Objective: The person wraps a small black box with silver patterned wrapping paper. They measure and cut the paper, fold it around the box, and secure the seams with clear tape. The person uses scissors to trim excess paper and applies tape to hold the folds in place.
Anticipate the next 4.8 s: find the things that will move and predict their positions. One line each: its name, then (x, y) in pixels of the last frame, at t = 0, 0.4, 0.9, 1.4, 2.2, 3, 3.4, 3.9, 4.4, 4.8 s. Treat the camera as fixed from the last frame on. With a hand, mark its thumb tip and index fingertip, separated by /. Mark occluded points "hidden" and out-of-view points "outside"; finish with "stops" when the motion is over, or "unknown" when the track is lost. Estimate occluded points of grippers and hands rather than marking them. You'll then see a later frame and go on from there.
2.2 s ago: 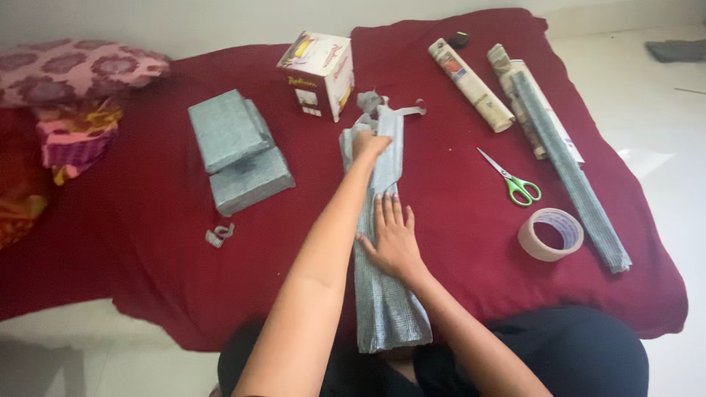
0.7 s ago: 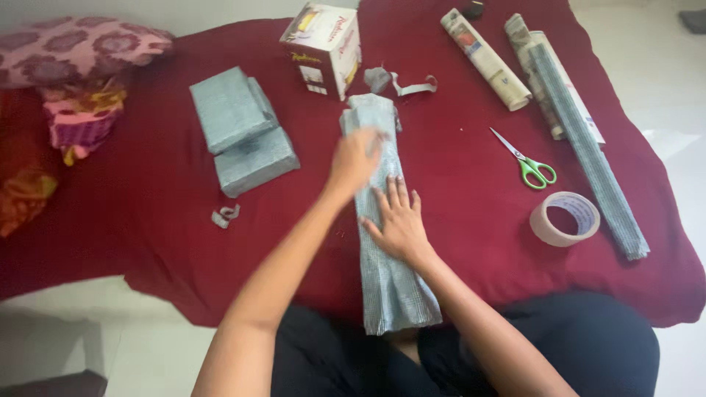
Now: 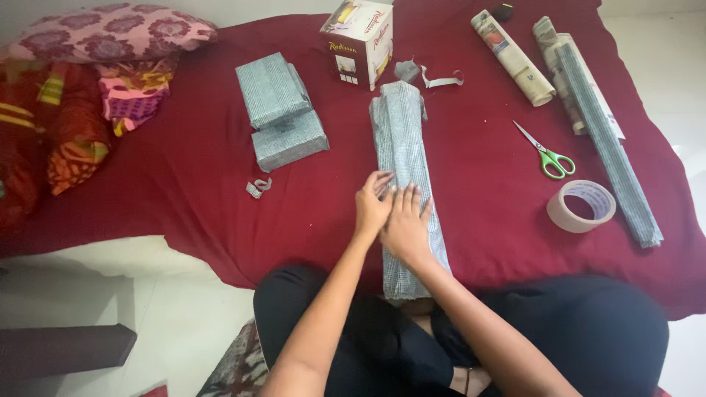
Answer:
long parcel in silver patterned paper: (406, 185) (404, 197) (419, 209) stops
left hand: (391, 186)/(389, 171) (371, 201)/(403, 185) (405, 230)/(413, 208) (416, 225)/(414, 199) (406, 224)/(413, 207) (413, 210)/(412, 189) (402, 195)/(410, 186) (409, 209)/(409, 192) (408, 210)/(410, 197) (406, 221)/(409, 202)
right hand: (385, 219)/(404, 189) (396, 233)/(401, 195) (455, 236)/(426, 205) (451, 225)/(434, 199) (452, 222)/(445, 198) (436, 212)/(430, 198) (417, 220)/(417, 201) (417, 217)/(426, 192) (419, 216)/(421, 200) (416, 218)/(422, 203)

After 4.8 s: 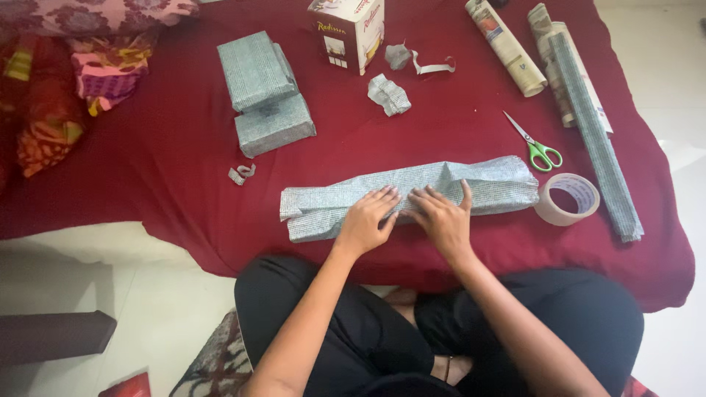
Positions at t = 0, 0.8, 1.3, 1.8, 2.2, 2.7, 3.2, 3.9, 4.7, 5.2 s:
roll of clear tape: (567, 198) (567, 198) (567, 198) (567, 198) (567, 198) (567, 193) (498, 103) (462, 110) (457, 120) (468, 120)
left hand: (395, 215)/(399, 195) (401, 218)/(401, 197) (398, 217)/(402, 198) (413, 119)/(414, 108) (404, 132)/(410, 119) (405, 134)/(413, 121) (423, 134)/(436, 135) (437, 141)/(436, 131) (436, 140)/(439, 141) (437, 140)/(440, 142)
right hand: (406, 212)/(412, 196) (493, 176)/(480, 172) (416, 200)/(411, 183) (407, 225)/(403, 204) (418, 217)/(422, 204) (539, 190)/(552, 194) (504, 115)/(501, 113) (445, 139)/(454, 122) (462, 123)/(462, 119) (495, 107)/(488, 109)

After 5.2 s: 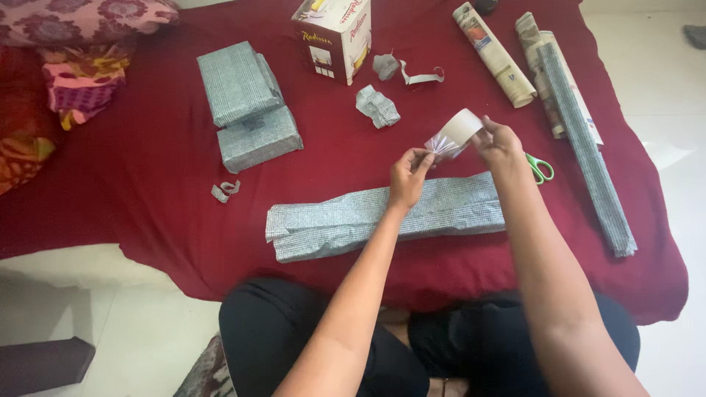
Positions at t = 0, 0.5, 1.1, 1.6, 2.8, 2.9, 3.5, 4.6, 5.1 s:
roll of clear tape: (461, 130) (467, 143) (467, 153) (461, 156) (460, 158) (457, 162) (456, 162) (454, 161) (467, 150)
green-handled scissors: (531, 162) (531, 162) (531, 162) (531, 165) (505, 215) (495, 216) (479, 202) (462, 184) (490, 152)
left hand: (431, 154)/(433, 155) (433, 159)/(434, 160) (432, 158)/(434, 157) (425, 155)/(427, 152) (419, 154)/(423, 150) (419, 154)/(423, 149) (415, 153)/(420, 148) (408, 151)/(411, 145) (405, 152)/(408, 146)
right hand: (488, 118)/(481, 120) (496, 132)/(490, 128) (516, 138)/(514, 147) (533, 172)/(545, 175) (513, 184)/(498, 221) (501, 183)/(489, 221) (489, 180)/(467, 214) (464, 179)/(456, 193) (487, 160)/(499, 168)

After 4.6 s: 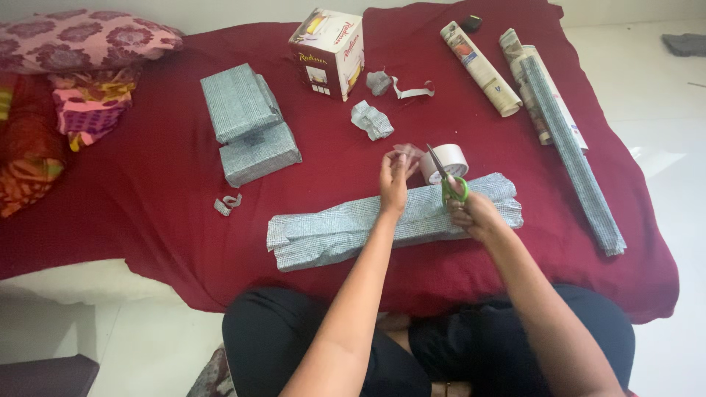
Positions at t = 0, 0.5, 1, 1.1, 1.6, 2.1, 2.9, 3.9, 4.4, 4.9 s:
roll of clear tape: (445, 164) (456, 153) (471, 146) (475, 144) (497, 134) stops
green-handled scissors: (447, 179) (475, 152) (506, 143) (509, 141) (518, 163) stops
cut strip of clear tape: (408, 152) (407, 150) (407, 151) (409, 152) (411, 152) (424, 156) (432, 175) (440, 168) stops
left hand: (401, 156)/(404, 151) (398, 157)/(401, 151) (399, 157)/(402, 151) (399, 157)/(403, 151) (405, 154)/(409, 151) (418, 161)/(407, 142) (430, 176)/(423, 144) (426, 169)/(433, 166) (424, 169)/(432, 168) (425, 170)/(432, 162)
right hand: (454, 180)/(448, 195) (477, 163)/(489, 171) (520, 152)/(520, 155) (526, 150)/(523, 158) (558, 167)/(557, 177) (455, 152)/(449, 169) (443, 162)/(425, 171) (452, 162)/(444, 157) (453, 165)/(446, 163) (454, 166)/(448, 168)

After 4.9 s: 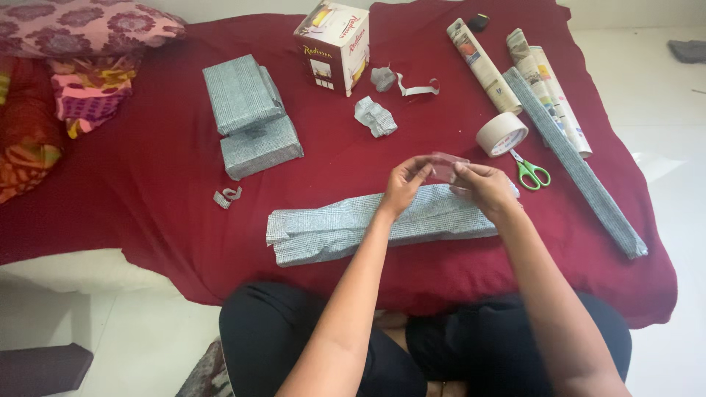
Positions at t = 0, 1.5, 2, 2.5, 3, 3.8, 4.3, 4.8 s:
cut strip of clear tape: (445, 165) (428, 208) hidden hidden hidden (443, 190) (413, 185) (399, 210)
left hand: (429, 168)/(437, 160) (384, 214)/(386, 194) (374, 207)/(379, 200) (382, 223)/(390, 210) (385, 232)/(389, 215) (397, 240)/(393, 222) (394, 243)/(396, 222) (390, 241)/(389, 232)
right hand: (459, 166)/(453, 168) (453, 203)/(423, 207) (407, 238)/(396, 218) (409, 237)/(409, 198) (419, 237)/(429, 193) (456, 197)/(414, 182) (419, 194)/(417, 183) (406, 212)/(410, 199)

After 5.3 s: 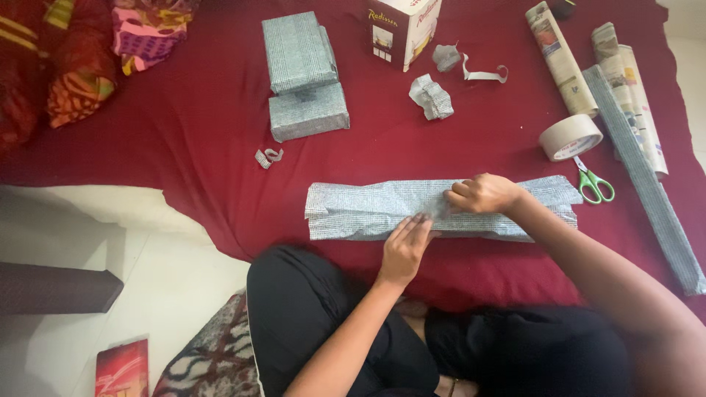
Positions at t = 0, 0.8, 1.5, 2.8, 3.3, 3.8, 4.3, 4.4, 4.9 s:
left hand: (436, 231)/(429, 219) (434, 232)/(427, 222) (434, 232)/(426, 222) (431, 233)/(423, 225) (427, 236)/(422, 230) (427, 235)/(434, 201) (434, 236)/(430, 212) (435, 234)/(427, 214) (420, 236)/(410, 219)
right hand: (450, 211)/(455, 195) (455, 218)/(432, 192) (459, 216)/(444, 207) (431, 254)/(439, 217) (420, 249)/(426, 212) (422, 249)/(426, 222) (448, 241)/(458, 217) (448, 240)/(458, 215) (481, 237)/(484, 211)

